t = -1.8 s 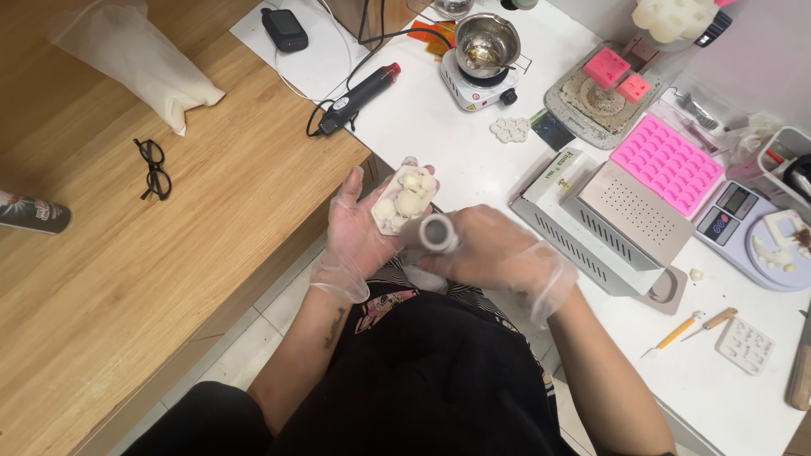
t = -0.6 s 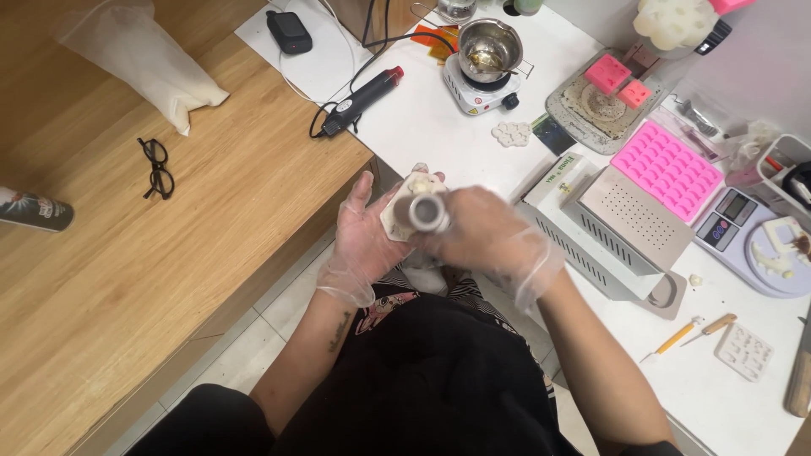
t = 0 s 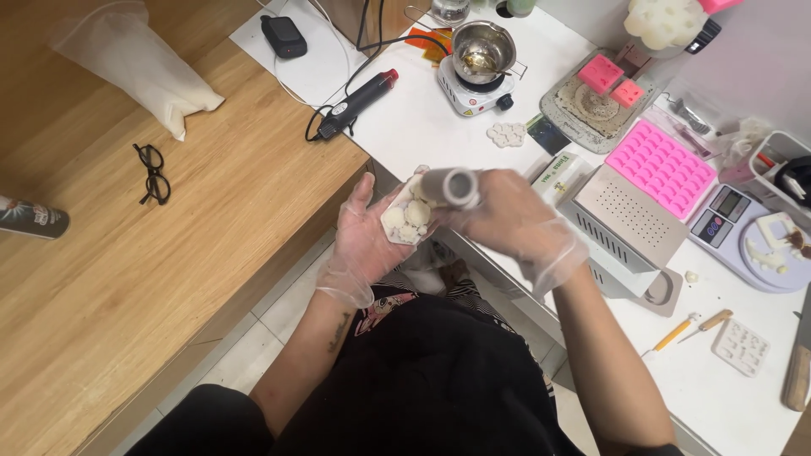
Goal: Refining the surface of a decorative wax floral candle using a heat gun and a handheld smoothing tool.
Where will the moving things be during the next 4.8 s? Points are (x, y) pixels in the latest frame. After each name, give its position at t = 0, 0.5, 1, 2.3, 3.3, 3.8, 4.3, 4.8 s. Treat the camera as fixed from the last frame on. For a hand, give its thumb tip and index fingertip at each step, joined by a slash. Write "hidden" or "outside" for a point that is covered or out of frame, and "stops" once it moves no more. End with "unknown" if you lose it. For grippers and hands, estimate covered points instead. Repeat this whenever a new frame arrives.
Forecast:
white wax floral candle: (409, 210) (407, 206) (408, 208) (408, 209) (398, 199) (399, 197) (395, 202) (387, 188)
grey handheld mini blower: (452, 191) (471, 201) (463, 191) (442, 197) (416, 211) (427, 183) (440, 184) (462, 199)
left hand: (364, 169)/(422, 173) (354, 165)/(417, 164) (357, 167)/(419, 167) (361, 174)/(419, 169) (352, 170)/(407, 165) (357, 165)/(408, 161) (354, 163)/(406, 165) (335, 158)/(391, 154)
right hand: (433, 218)/(443, 195) (452, 228)/(465, 206) (444, 220)/(455, 195) (424, 225)/(436, 200) (409, 242)/(420, 215) (411, 213)/(425, 192) (425, 215)/(435, 191) (436, 234)/(448, 201)

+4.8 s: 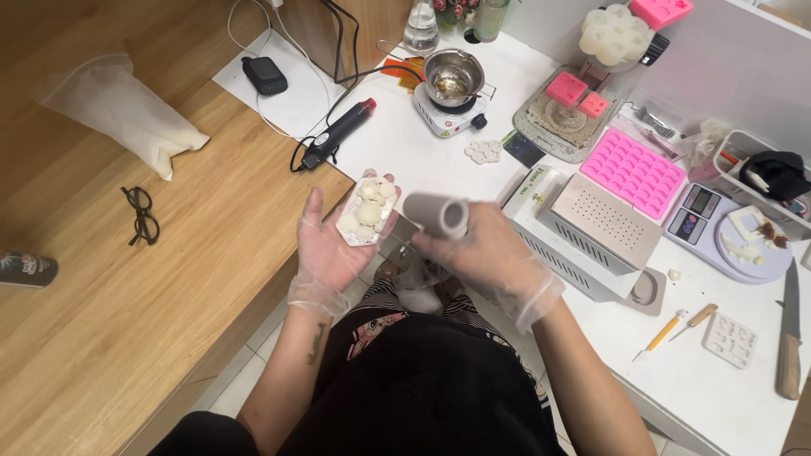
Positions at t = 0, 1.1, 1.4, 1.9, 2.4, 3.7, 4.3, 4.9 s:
white wax floral candle: (367, 210) (380, 215) (383, 217) (383, 226) (372, 216) (372, 205) (367, 208) (370, 211)
grey handheld mini blower: (436, 217) (431, 254) (430, 248) (407, 203) (432, 205) (437, 240) (426, 246) (427, 251)
left hand: (315, 185)/(370, 178) (326, 185)/(385, 179) (329, 187)/(385, 183) (341, 193)/(390, 191) (320, 188)/(376, 182) (345, 186)/(389, 165) stops
right hand: (413, 252)/(425, 219) (412, 279)/(421, 245) (409, 268)/(421, 242) (395, 239)/(412, 216) (413, 230)/(413, 200) (403, 263)/(413, 229) (389, 269)/(400, 234) (392, 273)/(407, 239)

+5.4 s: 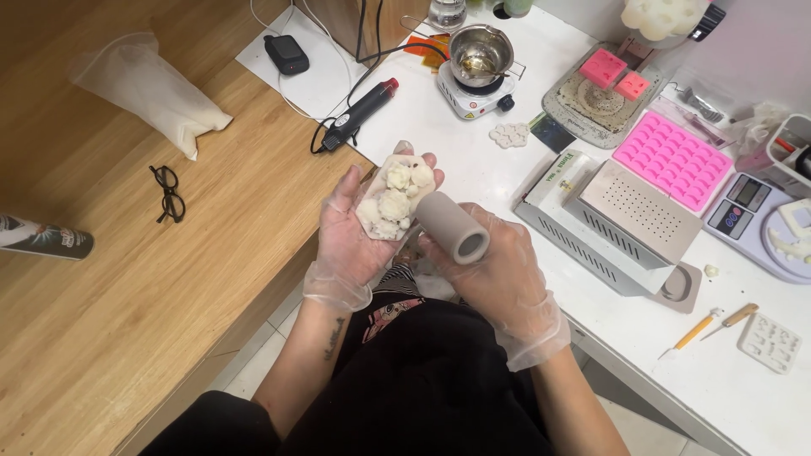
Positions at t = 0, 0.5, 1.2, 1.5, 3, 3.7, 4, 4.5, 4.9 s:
white wax floral candle: (395, 198) (397, 201) (346, 185) (310, 171) (394, 143) (395, 158) (394, 153) (397, 131) (452, 97)
grey handheld mini blower: (452, 229) (457, 220) (452, 204) (434, 181) (442, 163) (441, 172) (439, 165) (447, 172) (447, 172)
left hand: (350, 166)/(407, 146) (356, 165)/(410, 153) (308, 156)/(352, 151) (273, 144)/(315, 141) (391, 120)/(391, 128) (392, 139)/(392, 144) (393, 132)/(393, 140) (390, 104)/(391, 116) (443, 53)/(458, 79)
right hand: (421, 250)/(440, 220) (424, 237)/(438, 209) (456, 182)/(430, 187) (440, 158)/(418, 168) (430, 146)/(439, 153) (439, 164)/(451, 166) (439, 165)/(453, 164) (466, 171)/(474, 168) (630, 53)/outside

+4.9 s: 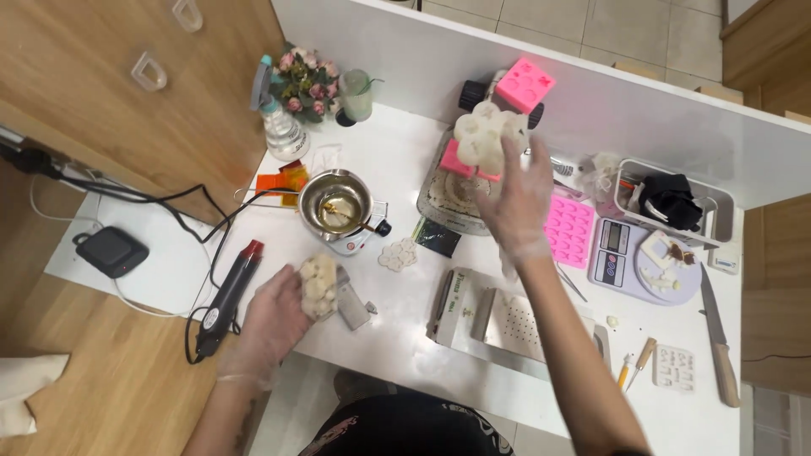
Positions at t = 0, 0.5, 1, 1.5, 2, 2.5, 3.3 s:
white wax floral candle: (318, 286) (453, 141) (481, 118) (502, 119) (488, 118) stops
translucent flower-shaped silicone mold: (489, 137) (555, 152) (604, 272) (598, 272) (587, 313) (535, 324) (537, 330)
left hand: (288, 263)/(317, 261) (454, 105)/(460, 115) (499, 88)/(501, 106) (529, 82)/(522, 107) (473, 76)/(473, 96) (331, 148)/(351, 150) (190, 291)/(218, 286)
right hand: (472, 186)/(498, 138) (557, 173)/(573, 156) (615, 291)/(617, 283) (611, 294)/(614, 287) (585, 337)/(600, 313) (546, 376)/(536, 332) (378, 265)/(395, 256)

